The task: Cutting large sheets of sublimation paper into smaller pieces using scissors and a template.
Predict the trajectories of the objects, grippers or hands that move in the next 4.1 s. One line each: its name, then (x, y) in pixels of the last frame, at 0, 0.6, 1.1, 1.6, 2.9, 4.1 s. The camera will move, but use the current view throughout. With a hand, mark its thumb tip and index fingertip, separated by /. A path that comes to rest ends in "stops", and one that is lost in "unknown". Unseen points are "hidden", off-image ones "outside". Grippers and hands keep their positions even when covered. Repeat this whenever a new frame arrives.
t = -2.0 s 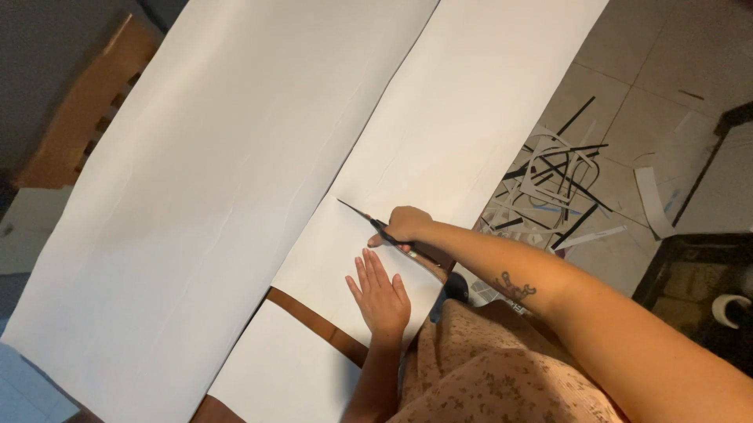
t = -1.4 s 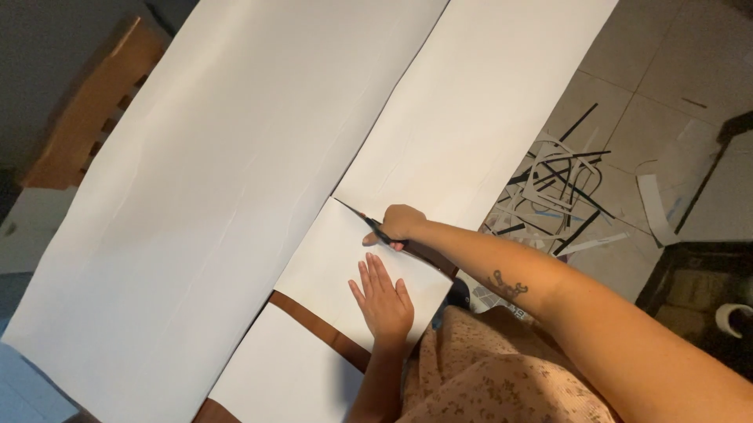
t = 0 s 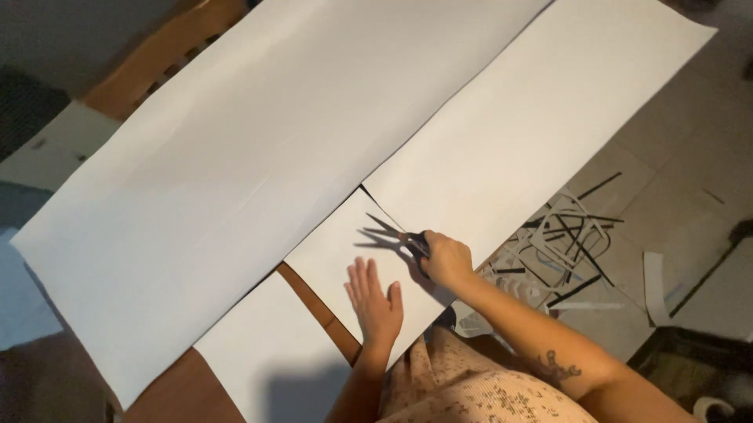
black-handled scissors: (406, 239) (409, 260) (391, 277) (387, 292) (442, 224) (445, 220)
long white paper strip: (529, 132) (529, 132) (512, 160) (483, 189) (492, 181) (485, 175)
white rectangular template: (365, 270) (360, 293) (288, 355) (281, 358) (395, 268) (400, 265)
cut white paper sheet: hidden hidden (295, 357) (273, 372) stops
left hand: (393, 283)/(368, 262) (331, 325)/(325, 318) (252, 397)/(234, 391) (260, 395)/(247, 391) (363, 298)/(346, 292) (333, 300)/(344, 285)
right hand: (425, 258)/(429, 248) (437, 271)/(430, 261) (416, 279)/(408, 273) (373, 314)/(381, 297) (454, 244)/(453, 232) (447, 240)/(448, 229)

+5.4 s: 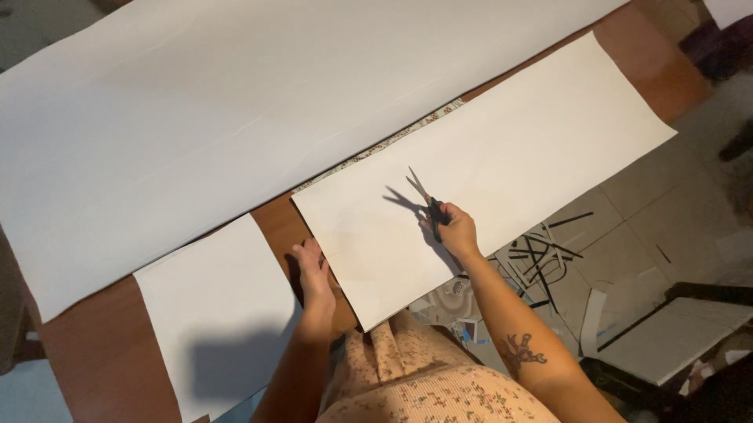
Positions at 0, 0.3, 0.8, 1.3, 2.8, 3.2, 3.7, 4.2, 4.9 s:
black-handled scissors: (431, 204) (428, 205) (426, 202) (428, 203) (472, 296) (471, 296) (466, 284) (463, 275) (453, 257)
long white paper strip: (488, 180) (487, 177) (488, 178) (518, 159) stops
left hand: (291, 247)/(307, 240) (293, 245)/(306, 238) (301, 275)/(319, 269) (301, 272)/(318, 265) (439, 290)/(425, 237) (437, 290)/(423, 237) stops
right hand: (418, 225)/(431, 219) (419, 224)/(430, 217) (419, 221)/(430, 216) (420, 222)/(430, 217) (463, 315)/(480, 324) (460, 315)/(481, 326) (455, 304)/(476, 316) (450, 294)/(469, 305) (441, 276)/(458, 287)

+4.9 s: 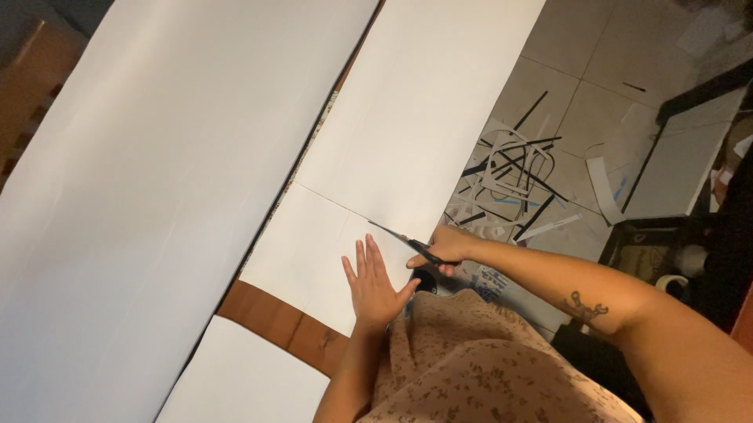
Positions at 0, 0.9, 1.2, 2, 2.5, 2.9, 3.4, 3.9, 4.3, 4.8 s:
black-handled scissors: (413, 243) (399, 237) (394, 233) (388, 228) (377, 227) (367, 220) (357, 216) (349, 210) (337, 205) (329, 203)
left hand: (420, 279)/(372, 238) (423, 279)/(371, 240) (421, 279)/(369, 241) (430, 276)/(407, 240) (426, 272)/(406, 240) (422, 273)/(405, 242) (420, 271)/(404, 238) stops
right hand: (411, 268)/(433, 267) (395, 262)/(420, 260) (392, 260)/(416, 255) (393, 246)/(406, 253) (382, 247)/(397, 252) (366, 244)/(388, 244) (353, 244)/(377, 241) (345, 237)/(371, 236) (333, 231)/(359, 229) (324, 227)/(348, 224)

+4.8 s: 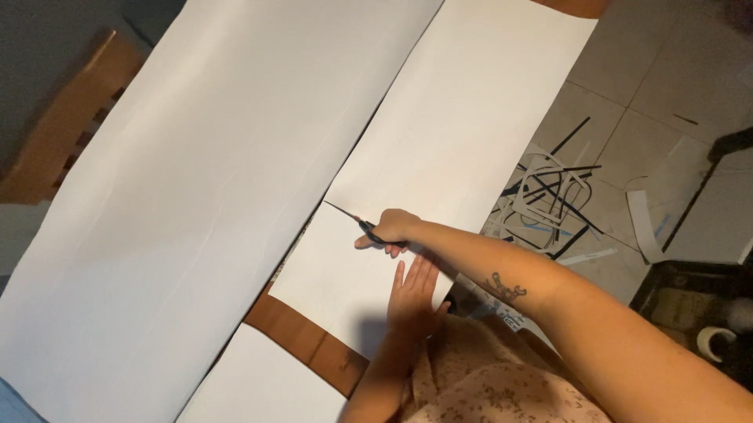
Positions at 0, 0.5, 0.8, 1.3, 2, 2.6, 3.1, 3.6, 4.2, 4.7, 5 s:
black-handled scissors: (364, 224) (356, 219) (351, 214) (381, 248) (382, 244) (370, 253) (332, 315) (408, 229) (387, 229) (382, 238) (380, 243)
long white paper strip: (449, 132) (449, 132) (449, 132) (449, 132) (449, 132) (433, 165) (387, 245) (422, 185) (411, 208) (409, 212) (407, 212)
white rectangular template: (356, 281) (356, 281) (356, 281) (360, 283) (291, 384) (279, 409) outside (355, 295) (366, 283) stops
cut white paper sheet: hidden hidden hidden hidden hidden (287, 406) (269, 422) stops
left hand: (449, 303)/(437, 262) (449, 303)/(436, 261) (450, 301)/(437, 261) (357, 321)/(329, 319) (265, 422)/(254, 414) outside outside (326, 329)/(311, 320) (306, 355)/(322, 326) (298, 357)/(317, 326) (297, 359)/(315, 326)
right hand: (357, 248)/(381, 247) (352, 241)/(372, 240) (347, 238)/(367, 236) (412, 258)/(410, 247) (413, 248)/(406, 228) (392, 261)/(387, 248) (335, 337)/(341, 325) (390, 270)/(399, 252) (404, 242)/(399, 232) (403, 248)/(398, 237) (402, 251)/(395, 238)

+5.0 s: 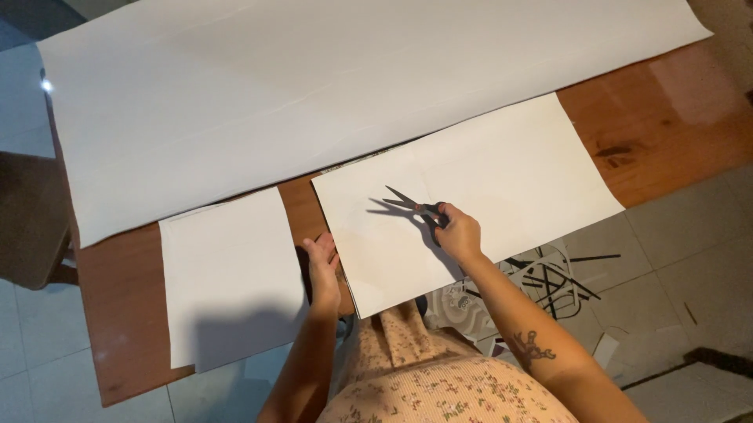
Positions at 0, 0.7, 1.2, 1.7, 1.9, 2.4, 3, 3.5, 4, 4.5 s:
black-handled scissors: (422, 210) (414, 207) (409, 209) (429, 199) (480, 223) (505, 326) (482, 309) (474, 300) (471, 301) (469, 287)
left hand: (303, 242)/(325, 233) (306, 241)/(323, 233) (302, 239)/(322, 230) (330, 236)/(322, 230) (409, 263)/(385, 230) (451, 292)/(442, 238) (449, 288)/(438, 234) (450, 286)/(436, 234) stops
right hand: (434, 230)/(437, 216) (428, 228)/(431, 210) (428, 231)/(430, 212) (440, 225)/(446, 208) (464, 249)/(475, 239) (486, 335)/(505, 351) (469, 325)/(487, 339) (460, 315)/(481, 330) (459, 317)/(479, 333) (463, 307)/(472, 324)

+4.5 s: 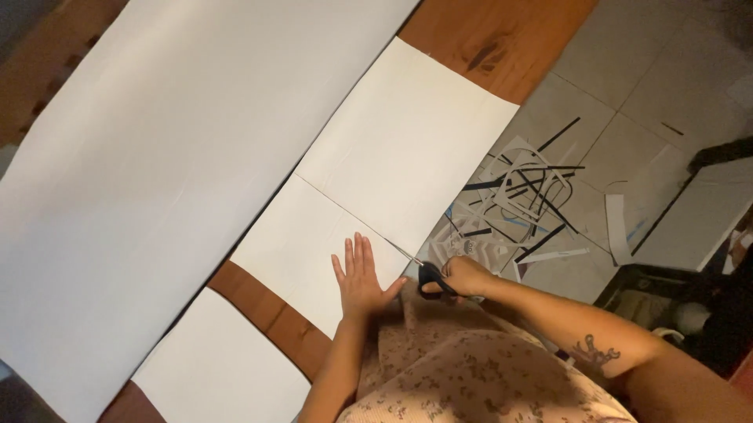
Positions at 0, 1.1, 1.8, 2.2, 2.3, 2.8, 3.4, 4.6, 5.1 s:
black-handled scissors: (426, 268) (402, 255) (397, 251) (392, 247) (387, 245) (380, 240) (373, 234) (360, 225) (350, 220)
left hand: (408, 279)/(367, 238) (406, 279)/(361, 238) (408, 281)/(358, 239) (409, 283)/(357, 240) (408, 283)/(357, 240) (408, 283)/(356, 241) (407, 283)/(354, 242) (410, 285)/(396, 249) (407, 284)/(396, 246)
right hand: (430, 291)/(447, 299) (394, 278)/(419, 283) (389, 274)/(412, 276) (385, 270)/(408, 271) (384, 267)/(405, 269) (385, 259)/(397, 265) (376, 253)/(391, 261) (356, 249)/(376, 250) (343, 243)/(366, 245)

